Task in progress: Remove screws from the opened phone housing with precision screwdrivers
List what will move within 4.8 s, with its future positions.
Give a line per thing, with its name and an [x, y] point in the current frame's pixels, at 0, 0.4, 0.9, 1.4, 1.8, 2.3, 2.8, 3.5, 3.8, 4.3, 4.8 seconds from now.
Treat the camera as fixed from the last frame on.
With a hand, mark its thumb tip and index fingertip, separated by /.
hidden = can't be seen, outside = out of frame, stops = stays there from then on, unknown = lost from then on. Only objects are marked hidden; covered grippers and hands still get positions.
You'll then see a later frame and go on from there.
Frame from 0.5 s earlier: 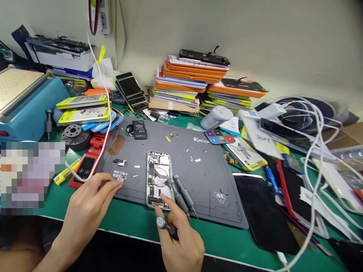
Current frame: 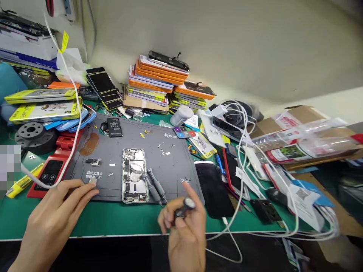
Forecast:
gray precision screwdriver with dark cap: [183, 209] [198, 179] [154, 196] [150, 189] [138, 188] [134, 193] [137, 192] [145, 191] [155, 191] [148, 192] [145, 193]
left hand: [82, 200]/[92, 187] [119, 203]/[122, 192] [121, 201]/[121, 192] [119, 202]/[119, 191] [102, 200]/[119, 192] [104, 201]/[119, 194] [111, 200]/[120, 194] [124, 194]/[124, 195] [114, 192]/[118, 195] [112, 191]/[110, 204] [112, 190]/[111, 198]
right hand: [177, 206]/[183, 183] [185, 178]/[209, 169] [146, 199]/[173, 185] [142, 195]/[161, 181] [133, 193]/[143, 179] [125, 193]/[134, 183] [136, 200]/[146, 184] [137, 197]/[156, 182] [148, 196]/[171, 184] [146, 198]/[160, 185] [144, 200]/[152, 188]

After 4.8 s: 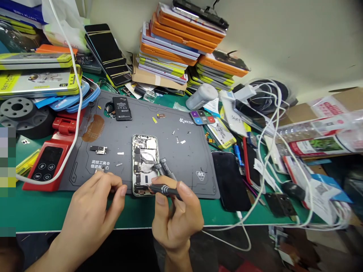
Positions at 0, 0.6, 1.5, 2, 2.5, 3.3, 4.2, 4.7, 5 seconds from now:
gray precision screwdriver with dark cap: [163, 190] [161, 192] [162, 192] [162, 188] [165, 188] [227, 202] [177, 165] [179, 174] [179, 174]
gray precision screwdriver with round silver cap: [163, 176] [163, 176] [163, 176] [163, 176] [163, 176] [163, 176] [180, 173] [191, 187] [181, 198]
left hand: [122, 184]/[120, 193] [126, 185]/[124, 191] [130, 190]/[131, 192] [129, 189]/[130, 194] [132, 190]/[131, 193] [132, 195]/[130, 191] [130, 191]/[127, 190] [127, 191]/[128, 185] [126, 189]/[127, 189]
right hand: [158, 195]/[178, 188] [153, 194]/[169, 192] [155, 194]/[169, 191] [165, 198]/[184, 190] [155, 191]/[188, 186] [242, 209]/[289, 186] [174, 178]/[173, 178] [174, 187]/[184, 177] [165, 198]/[198, 191]

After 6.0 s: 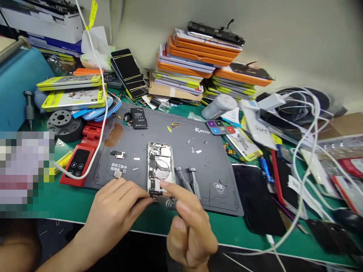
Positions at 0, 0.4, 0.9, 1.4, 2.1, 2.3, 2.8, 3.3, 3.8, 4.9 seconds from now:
gray precision screwdriver with round silver cap: [168, 202] [177, 199] [206, 189] [166, 189] [172, 203] [155, 197] [219, 207] [225, 203] [219, 206] [246, 184]
small black rectangular phone component: hidden hidden [155, 194] [152, 193] [151, 193] [140, 186] [129, 186] [131, 186] [104, 174] [104, 165]
left hand: [149, 198]/[146, 203] [146, 195]/[151, 197] [142, 192]/[147, 193] [140, 190]/[140, 193] [109, 200]/[112, 201] [100, 195]/[104, 196] [123, 185]/[127, 180] [133, 188]/[131, 181] [108, 175]/[103, 169] [120, 197]/[119, 200]
right hand: [174, 210]/[179, 204] [168, 203]/[196, 195] [200, 192]/[193, 176] [155, 187]/[152, 191] [164, 197]/[156, 194] [152, 190]/[142, 187] [203, 188]/[201, 178] [210, 188]/[209, 177] [204, 191]/[202, 179] [234, 189]/[270, 177]

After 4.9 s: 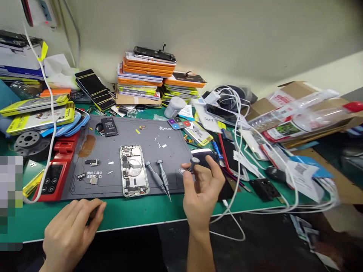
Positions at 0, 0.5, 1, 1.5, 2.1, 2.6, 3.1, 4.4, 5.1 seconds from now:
gray precision screwdriver with round silver cap: [193, 166] [180, 166] [176, 169] stops
small black rectangular phone component: [81, 176] [81, 176] [81, 178] [83, 178] [84, 178] [84, 177] [83, 178] [83, 178] [83, 184]
left hand: [100, 203]/[99, 206] [83, 202]/[84, 188] [75, 182]/[80, 177] [77, 181]/[81, 179] [107, 184]/[108, 184] [102, 191]/[109, 185] [78, 177]/[82, 175] [78, 178]/[84, 168] [86, 189]/[84, 179]
right hand: [187, 172]/[206, 157] [177, 172]/[186, 158] [173, 174]/[181, 159] stops

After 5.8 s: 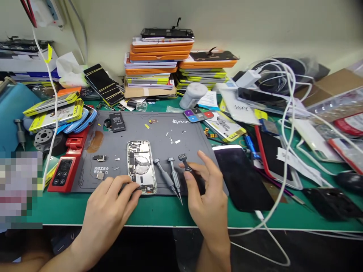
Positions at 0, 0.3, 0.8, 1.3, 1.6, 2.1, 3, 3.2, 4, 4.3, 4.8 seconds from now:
gray precision screwdriver with round silver cap: [187, 166] [186, 166] [184, 166] [178, 193] [142, 197] [142, 196] [138, 203] [136, 204] [140, 202] [167, 180] [199, 172]
left hand: [137, 190]/[138, 186] [135, 189]/[136, 185] [133, 188]/[135, 184] [123, 199]/[134, 188] [117, 201]/[134, 191] [115, 202]/[134, 190] [120, 203]/[131, 191] [120, 203]/[131, 191] [120, 202]/[130, 191] [121, 203]/[131, 192] [98, 186]/[109, 180]
right hand: [187, 173]/[197, 153] [186, 173]/[195, 153] [185, 172]/[196, 151] [169, 189]/[169, 168] [147, 185]/[134, 182] [148, 187]/[137, 184] [143, 193]/[136, 186] [142, 193]/[136, 186] [148, 188]/[135, 187] [163, 173]/[154, 157] [192, 172]/[218, 153]

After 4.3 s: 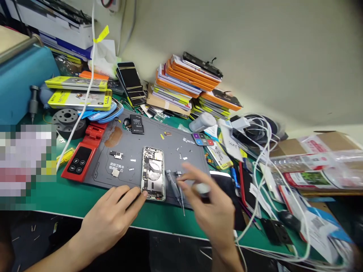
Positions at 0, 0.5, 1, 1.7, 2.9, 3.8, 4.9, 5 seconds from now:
gray precision screwdriver with dark cap: [181, 190] [181, 190] [181, 190] [181, 190] [181, 190] [217, 190] [183, 202] [180, 199]
gray precision screwdriver with round silver cap: [201, 190] [217, 188] [225, 190] [227, 190] [196, 176] [194, 179] hidden hidden
left hand: [133, 201]/[145, 193] [116, 180]/[127, 177] [119, 175]/[126, 172] [116, 188]/[132, 181] unknown
right hand: [182, 182]/[181, 165] [201, 186]/[231, 176] [207, 187]/[232, 177] [209, 188]/[233, 178] [193, 177]/[194, 170] [219, 189]/[232, 188] [183, 204]/[220, 193] [180, 203]/[217, 192]

